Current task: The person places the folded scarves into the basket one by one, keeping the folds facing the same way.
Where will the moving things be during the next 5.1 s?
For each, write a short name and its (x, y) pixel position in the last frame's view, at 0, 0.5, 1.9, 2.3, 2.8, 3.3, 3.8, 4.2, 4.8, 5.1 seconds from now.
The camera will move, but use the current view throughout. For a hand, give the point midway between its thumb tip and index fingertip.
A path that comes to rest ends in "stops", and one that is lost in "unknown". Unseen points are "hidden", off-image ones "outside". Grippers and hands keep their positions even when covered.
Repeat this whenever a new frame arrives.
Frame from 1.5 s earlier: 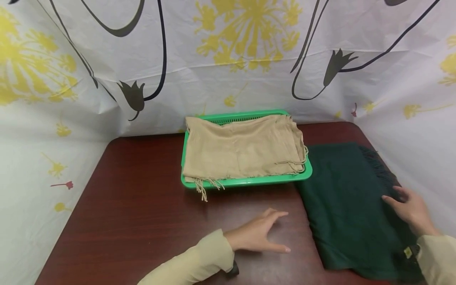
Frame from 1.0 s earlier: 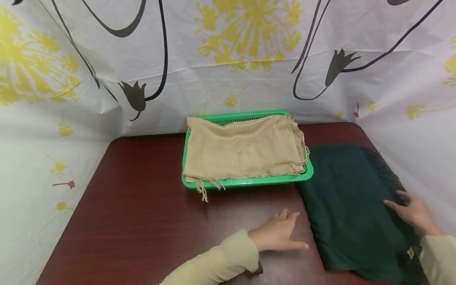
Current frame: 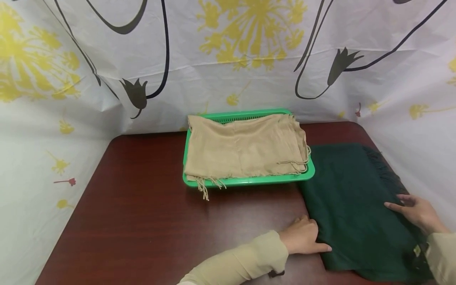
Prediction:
dark green fringed scarf: (356, 206) (357, 207) (352, 212) (349, 214) (342, 216) (332, 219) (319, 222) (312, 225) (303, 229) (299, 231)
left hand: (327, 243) (334, 245) (316, 233) (313, 229) (296, 223) (278, 214) (264, 209) (257, 207) (252, 200) (249, 199)

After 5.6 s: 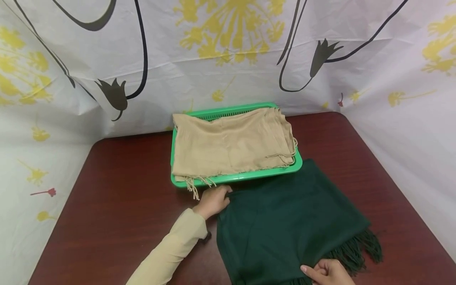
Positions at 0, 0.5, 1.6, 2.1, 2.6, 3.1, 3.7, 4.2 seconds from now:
left hand: (234, 195) (227, 203) (218, 234) (226, 237) (229, 235) (229, 234) (234, 227) (236, 220)
right hand: (313, 273) (320, 265) (348, 199) (345, 197) (343, 196) (343, 195) (336, 200) (334, 197)

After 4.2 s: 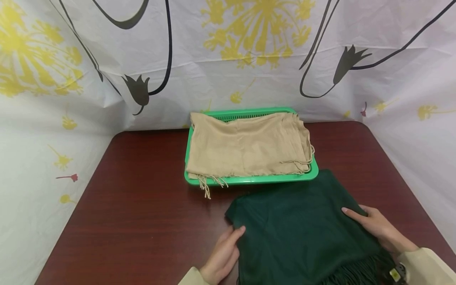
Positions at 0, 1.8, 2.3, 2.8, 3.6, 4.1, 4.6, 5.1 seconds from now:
dark green fringed scarf: (300, 231) (300, 233) (302, 237) (303, 240) (286, 221) (274, 205) (265, 191) (254, 175)
left hand: (245, 223) (239, 213) (234, 220) (228, 228) (203, 214) (197, 197) (193, 181) (185, 160)
right hand: (351, 210) (356, 215) (363, 217) (372, 218) unknown

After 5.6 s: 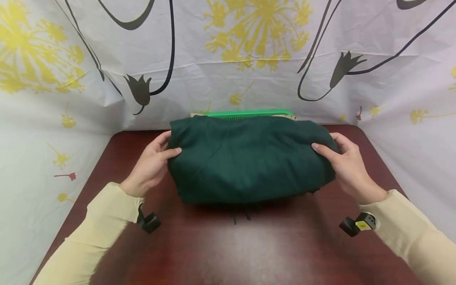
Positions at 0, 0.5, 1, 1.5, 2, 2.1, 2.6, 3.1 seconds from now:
dark green fringed scarf: (249, 157) (244, 149) (241, 145) (240, 144) (240, 143) stops
left hand: (185, 138) (183, 127) (181, 121) (183, 119) (186, 118) (187, 118) (189, 114) (192, 113)
right hand: (318, 143) (311, 132) (302, 124) (298, 122) (296, 120) (295, 120) (292, 120) (290, 123)

